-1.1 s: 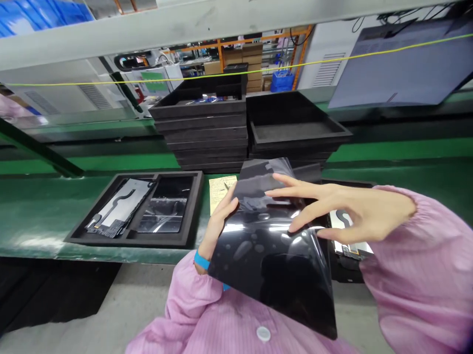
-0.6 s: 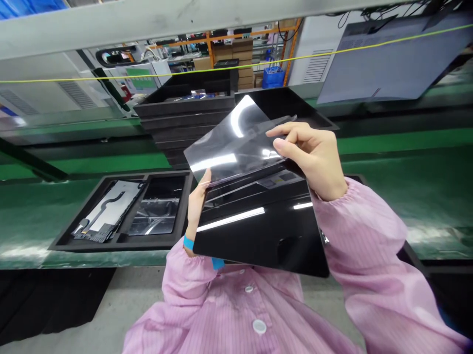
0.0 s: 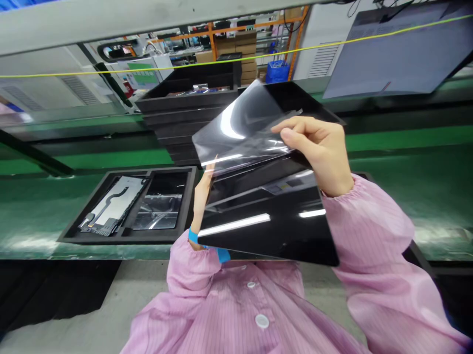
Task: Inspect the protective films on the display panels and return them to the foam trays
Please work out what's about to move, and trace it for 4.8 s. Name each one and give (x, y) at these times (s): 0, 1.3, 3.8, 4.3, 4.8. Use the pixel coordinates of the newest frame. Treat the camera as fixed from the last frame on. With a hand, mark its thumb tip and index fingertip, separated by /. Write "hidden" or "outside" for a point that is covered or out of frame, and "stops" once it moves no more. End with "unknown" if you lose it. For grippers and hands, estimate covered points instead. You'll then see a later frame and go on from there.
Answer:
black display panel with protective film: (268, 202) (268, 221) (155, 207) (145, 162) (151, 143)
black foam tray with panels: (133, 205) (133, 205) (138, 205) (131, 159) (131, 144)
left hand: (211, 161)/(218, 150) (233, 207)/(216, 176) (160, 237)/(151, 241) (139, 176)/(134, 174) (154, 151)/(150, 150)
right hand: (284, 133)/(294, 151) (280, 181)/(304, 200) unknown

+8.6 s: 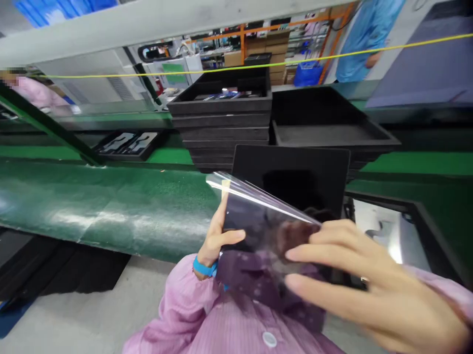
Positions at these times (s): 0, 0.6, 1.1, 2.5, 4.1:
black display panel with protective film: (285, 231) (281, 241) (277, 248) (326, 273) (290, 262)
left hand: (245, 229)/(237, 190) (236, 244)/(230, 202) (236, 230)/(230, 207) unknown
right hand: (329, 275)/(296, 282) (302, 331)/(285, 325) (273, 337)/(272, 331) (441, 196)/(379, 225) (382, 183)/(356, 207)

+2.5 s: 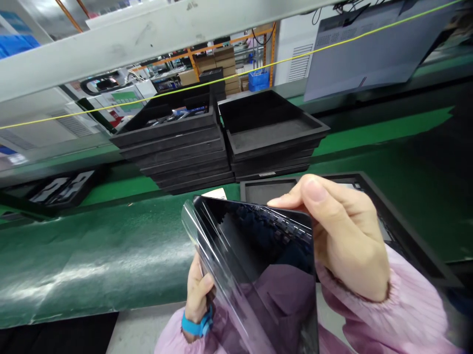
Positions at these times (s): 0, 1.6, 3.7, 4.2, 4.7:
black display panel with protective film: (260, 275) (250, 267) (245, 245) (248, 243) (253, 243)
right hand: (302, 187)/(277, 221) (280, 180)/(270, 206) (260, 169)/(267, 187) unknown

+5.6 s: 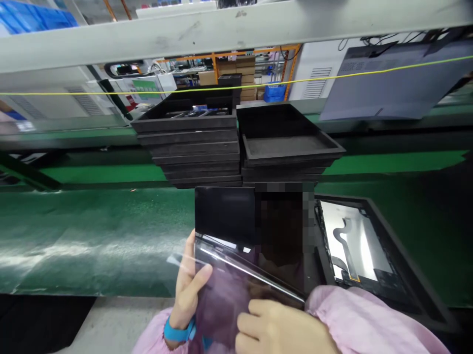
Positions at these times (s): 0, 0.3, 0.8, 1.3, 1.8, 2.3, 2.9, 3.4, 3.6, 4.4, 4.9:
black display panel with protective film: (250, 261) (165, 265) (153, 275) (156, 265) (195, 231) (240, 227) (248, 229) (240, 232) (239, 231) (229, 226) (232, 226)
yellow sheet of red stickers: (206, 216) (206, 216) (206, 216) (199, 207) (222, 277) (219, 274) (229, 277) (225, 276) (225, 270) (239, 243) (241, 244)
blue-capped pen: (216, 213) (216, 213) (227, 214) hidden hidden hidden hidden hidden hidden hidden hidden
left hand: (205, 256)/(192, 228) (138, 263)/(133, 252) (119, 278)/(106, 267) (126, 271)/(97, 260) (169, 240)/(193, 234) (228, 245)/(236, 242) (230, 255)/(238, 263) (224, 255)/(234, 258) (222, 253)/(232, 258) (222, 270)/(232, 279) (221, 269)/(232, 280)
right hand: (217, 338)/(239, 349) (220, 238)/(210, 230) (220, 207)/(224, 201) (209, 210)/(213, 211) (233, 215)/(231, 210) (230, 233)/(222, 236) (235, 253)/(234, 262) (230, 249)/(231, 263) (229, 248)/(230, 260) (265, 168)/(266, 167) (265, 167)/(272, 180)

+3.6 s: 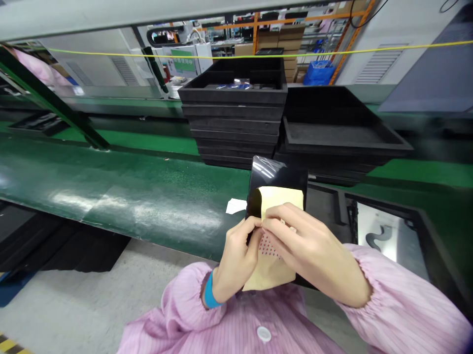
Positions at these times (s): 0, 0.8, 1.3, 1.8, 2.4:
black display panel with protective film: (277, 211) (273, 204) (275, 205) (261, 211) (234, 98)
yellow sheet of red stickers: (273, 241) (278, 222) (279, 223) (258, 220) (195, 186)
left hand: (258, 228)/(268, 235) (256, 242)/(264, 253) (255, 242)/(263, 254) (228, 211)/(231, 214) (174, 194)/(177, 188)
right hand: (275, 223)/(273, 235) (330, 149)/(325, 150) (330, 148)/(329, 165) unknown

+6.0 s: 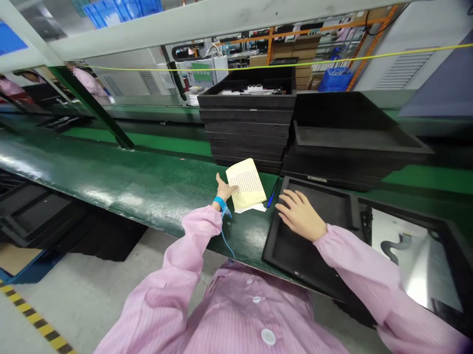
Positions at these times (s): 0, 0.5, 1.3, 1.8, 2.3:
black display panel with silver back: (412, 258) (412, 258) (412, 258) (414, 262) outside
yellow sheet of red stickers: (246, 184) (214, 160) (243, 192) stops
small white cloth: (253, 207) (243, 205) (257, 179) stops
left hand: (235, 175)/(231, 172) (215, 170)/(221, 164) (258, 213)/(256, 205) (272, 222)/(273, 215) (304, 221)/(302, 208)
right hand: (280, 211)/(276, 208) (243, 202)/(246, 199) (379, 221)/(387, 220) (365, 209)/(375, 208) outside

